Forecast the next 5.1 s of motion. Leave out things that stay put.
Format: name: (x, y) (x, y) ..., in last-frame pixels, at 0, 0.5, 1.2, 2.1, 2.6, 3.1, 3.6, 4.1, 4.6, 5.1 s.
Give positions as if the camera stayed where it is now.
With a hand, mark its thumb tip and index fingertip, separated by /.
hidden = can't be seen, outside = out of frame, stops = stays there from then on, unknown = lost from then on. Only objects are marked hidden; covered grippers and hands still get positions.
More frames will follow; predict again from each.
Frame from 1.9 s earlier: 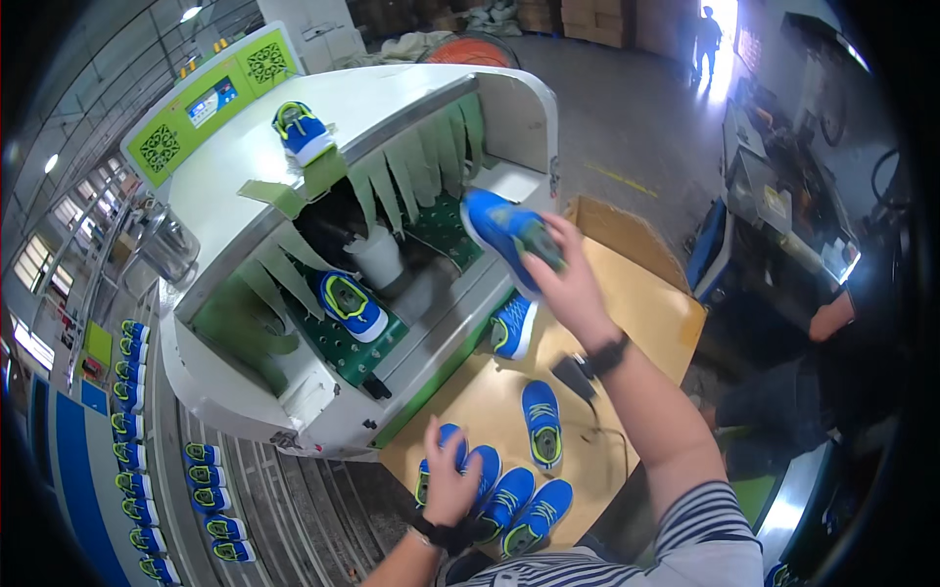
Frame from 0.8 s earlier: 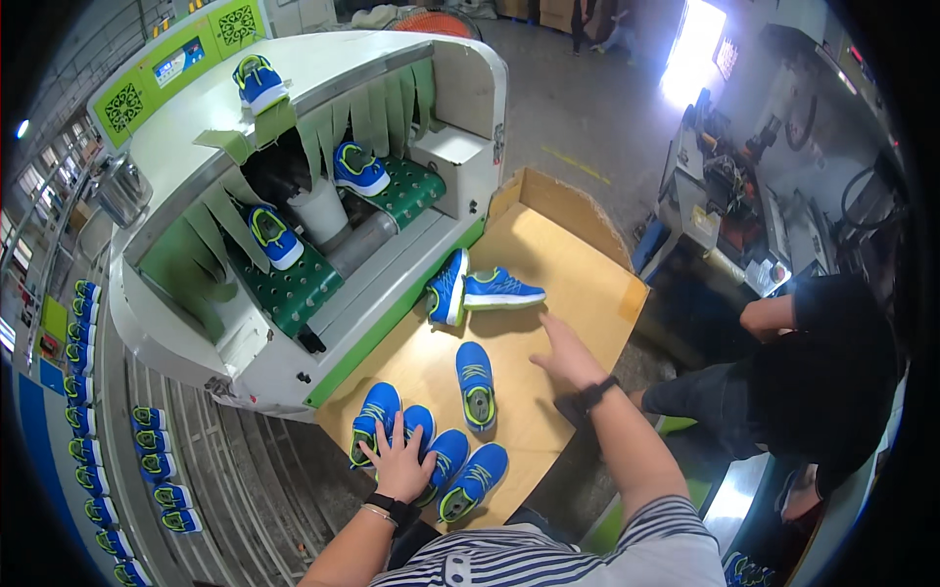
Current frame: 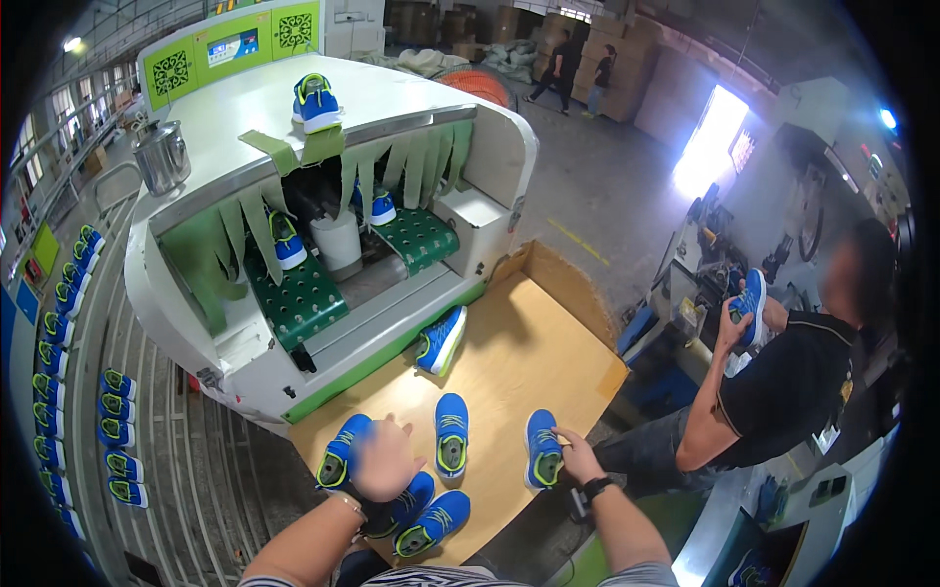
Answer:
blue sneaker with lime trim: (451, 433) (479, 450) (474, 461) stops
blue sneaker with lime trim: (441, 340) (441, 340) (448, 367) (436, 426) (443, 444) stops
blue sneaker with lime trim: (543, 448) (515, 467) (508, 479) stops
blue sneaker with lime trim: hidden hidden hidden (472, 330) (483, 333) (439, 350) (437, 451) (398, 398) (402, 423) (402, 423)
left hand: (427, 465)/(408, 426) (477, 487)/(487, 452) (435, 396)/(451, 354) (453, 454)/(449, 411) (463, 352)/(465, 321) (437, 376)/(430, 375) (389, 434)/(414, 420) (258, 391)/(254, 353) unknown
right hand: (559, 453)/(552, 436) (495, 489)/(530, 468) (486, 492)/(528, 480) (489, 492)/(530, 480) (484, 494)/(526, 484) (487, 491)/(528, 480) (444, 472)/(479, 451) (396, 444)/(411, 438) (462, 504)/(513, 487) (454, 502)/(501, 481)

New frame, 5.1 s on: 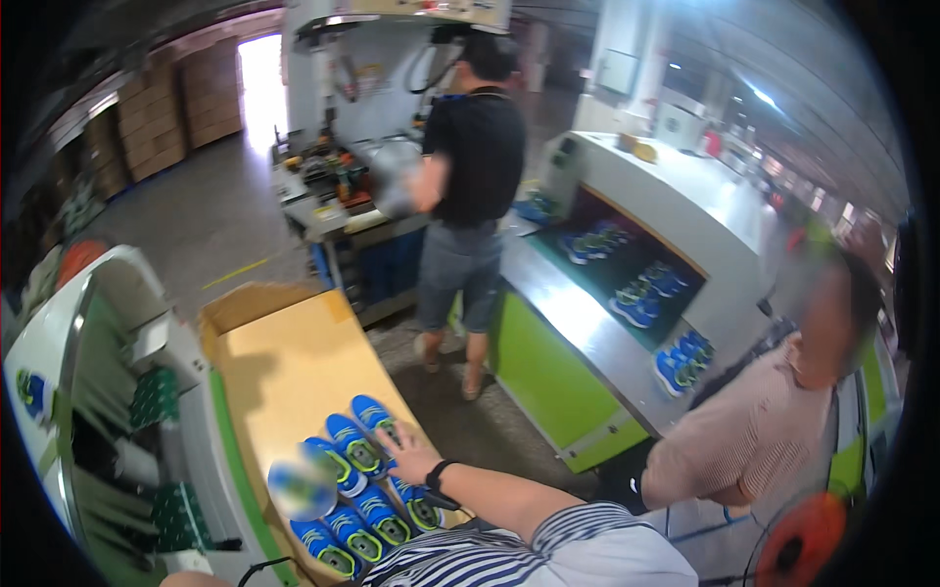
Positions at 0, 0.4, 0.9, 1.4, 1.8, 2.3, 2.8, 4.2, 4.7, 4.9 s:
blue sneaker with lime trim: hidden hidden (330, 281) (330, 281) (252, 400) (228, 493) (272, 511) (284, 518) stops
blue sneaker with lime trim: hidden hidden hidden hidden hidden hidden hidden (244, 369) (259, 382) (269, 396)
left hand: (440, 570)/(465, 560) (460, 565)/(491, 558) (365, 483)/(360, 465) (304, 461)/(296, 459) (277, 426)/(246, 415) (267, 520)/(222, 510) (291, 519)/(257, 510) (245, 393)/(229, 391) (247, 382)/(220, 360) (274, 420)/(252, 397)
right hand: (392, 473)/(380, 429) (391, 472)/(372, 429) (399, 475)/(386, 432) (394, 453)/(394, 420) (391, 451)/(386, 415) (389, 444)/(383, 410) (385, 443)/(381, 409) (388, 449)/(384, 415) stops

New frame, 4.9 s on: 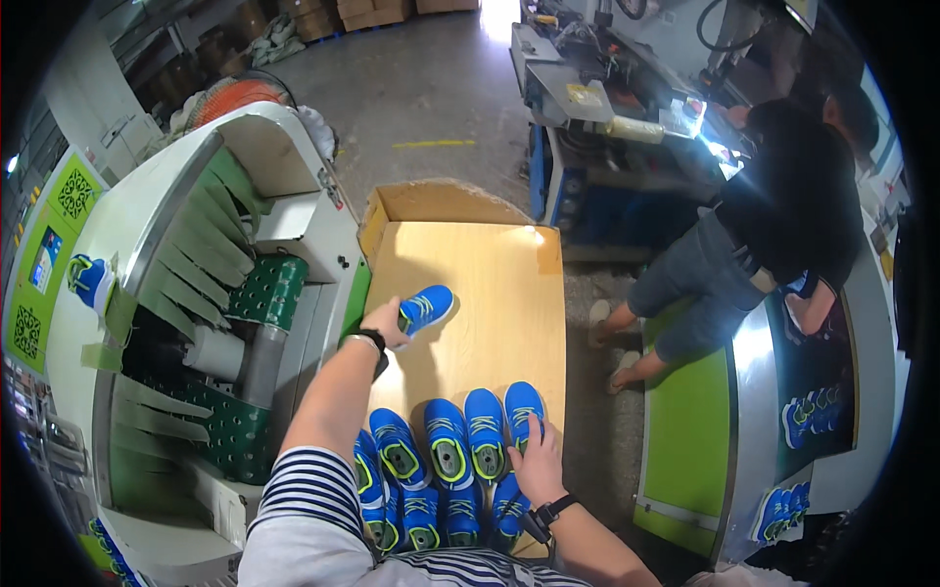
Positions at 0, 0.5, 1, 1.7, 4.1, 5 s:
blue sneaker with lime trim: (485, 433) (485, 433) (485, 433) (485, 433) (230, 280) (198, 304)
blue sneaker with lime trim: (524, 417) (535, 402) (243, 287) (223, 295) hidden hidden
blue sneaker with lime trim: (420, 313) (273, 373) (222, 401) (217, 406) (217, 406) hidden
blue sneaker with lime trim: hidden hidden hidden (531, 273) (189, 423) (172, 412)
left hand: (412, 345)/(399, 306) (300, 410)/(248, 389) (250, 404)/(199, 406) (424, 479)/(424, 461) (277, 442)/(219, 434) (383, 472)/(361, 444)
right hand: (513, 451)/(535, 418) (533, 425)/(566, 387) (278, 300)/(245, 259) (555, 472)/(558, 447) (283, 274)/(272, 223) (682, 411)/(680, 383)

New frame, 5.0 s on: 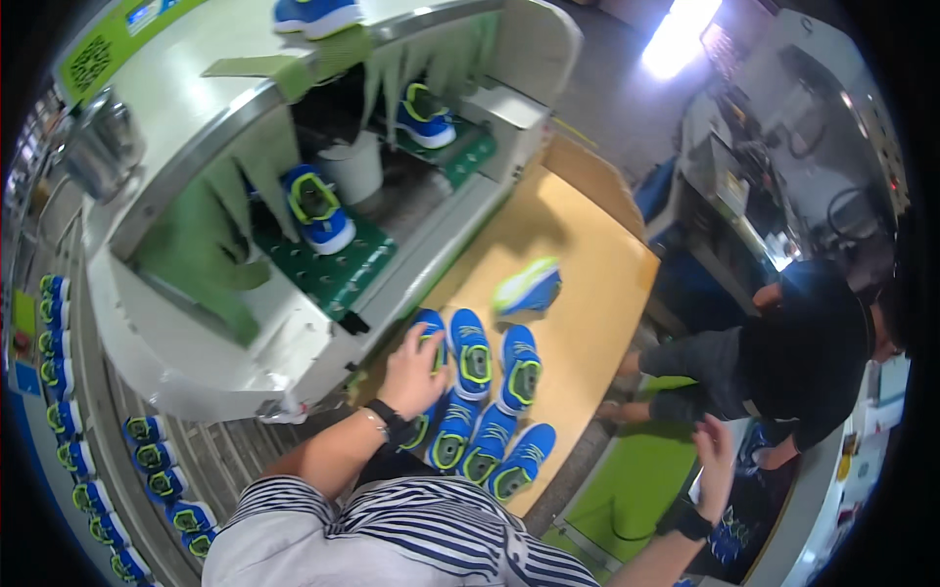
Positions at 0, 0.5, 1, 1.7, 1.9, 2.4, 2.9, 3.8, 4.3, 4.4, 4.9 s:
blue sneaker with lime trim: (519, 367) (519, 367) (525, 361) (533, 352) (523, 191) (427, 119) (427, 119) (427, 119) (427, 119) (427, 119) hidden
blue sneaker with lime trim: (529, 289) (499, 296) (509, 328) (326, 238) (313, 219) (313, 219) (313, 219) (313, 219) (313, 219) (313, 219) hidden
blue sneaker with lime trim: hidden hidden hidden hidden hidden hidden (596, 272) (514, 226) (573, 338) (576, 339) (508, 361)
left hand: (445, 370)/(440, 334) (460, 383)/(453, 347) (534, 393)/(497, 308) (378, 258)/(302, 233) (437, 346)/(394, 301) (435, 403)/(415, 352) (484, 368)/(482, 334) (489, 376)/(488, 341) (484, 372)/(485, 338) (479, 369)/(482, 335) (478, 360)/(471, 323)
right hand: (702, 436)/(708, 417) (529, 315)/(510, 268) (554, 363)/(534, 326) (530, 367)/(554, 349) (530, 243)/(557, 199) (486, 258)/(493, 231) (573, 477)/(582, 463) (497, 233)/(525, 214) (591, 379)/(604, 363) (569, 370)/(596, 345) (528, 414)/(548, 381)

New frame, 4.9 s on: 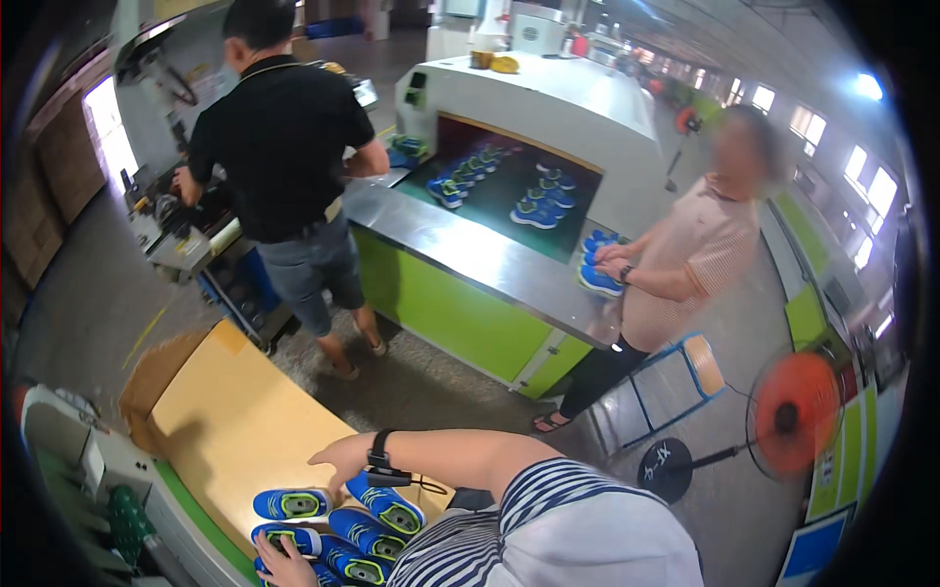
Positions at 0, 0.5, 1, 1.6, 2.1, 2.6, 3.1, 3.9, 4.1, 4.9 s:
blue sneaker with lime trim: hidden hidden hidden hidden hidden hidden hidden (199, 446) (199, 446) (202, 475)
left hand: (288, 537)/(260, 535) (290, 535)/(261, 533) (292, 533)/(263, 531) (293, 533)/(263, 531) (292, 533)/(262, 531) (293, 534)/(263, 530) (291, 532)/(263, 529) (300, 533)/(268, 531) (285, 530)/(265, 530) (205, 491)/(218, 484)
right hand: (335, 497)/(314, 465) (396, 526)/(354, 490) (400, 524)/(359, 489) (401, 524)/(359, 489) (400, 523)/(359, 487) (400, 524)/(360, 489) (398, 523)/(359, 488) (412, 520)/(377, 484) unknown

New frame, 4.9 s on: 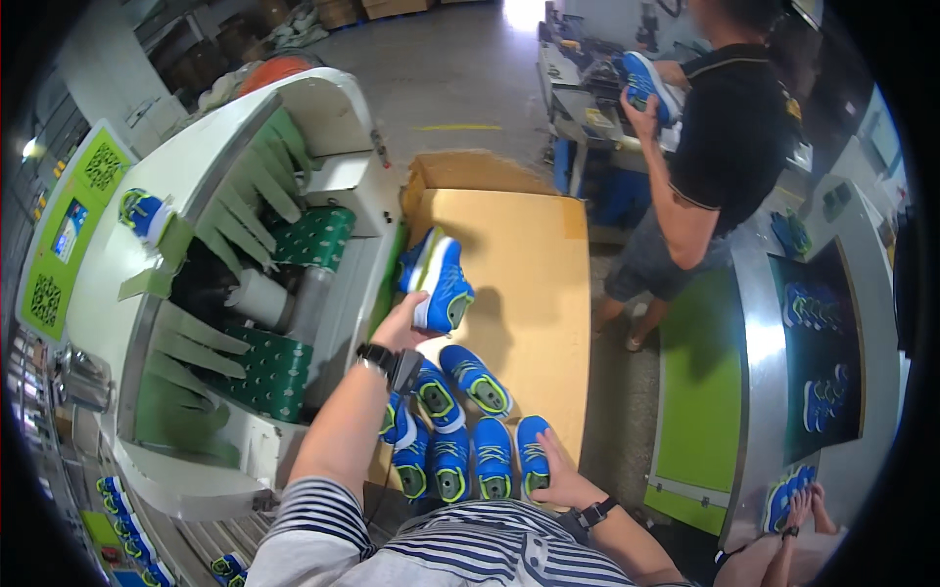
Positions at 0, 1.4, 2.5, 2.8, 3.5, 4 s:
blue sneaker with lime trim: (474, 380) (474, 380) (474, 380) (474, 380) (381, 272) (271, 236)
blue sneaker with lime trim: (417, 261) (417, 261) (417, 261) (417, 261) (428, 260) (436, 260)
blue sneaker with lime trim: (445, 288) (223, 344) stops
blue sneaker with lime trim: (535, 456) (303, 213) (271, 239) (271, 239) (271, 239) hidden
blue sneaker with lime trim: hidden (581, 129) (434, 286) (347, 357) (255, 353) (236, 346)
left hand: (427, 296)/(441, 300) (346, 439)/(363, 426) (385, 422)/(392, 416) (368, 392)/(412, 385) (274, 385)/(307, 353) (326, 417)/(350, 394)
right hand: (529, 495)/(540, 435) (335, 247)/(324, 200) (468, 310)/(452, 282) (450, 371)/(413, 350) (415, 301)/(422, 252) (394, 284)/(397, 249)

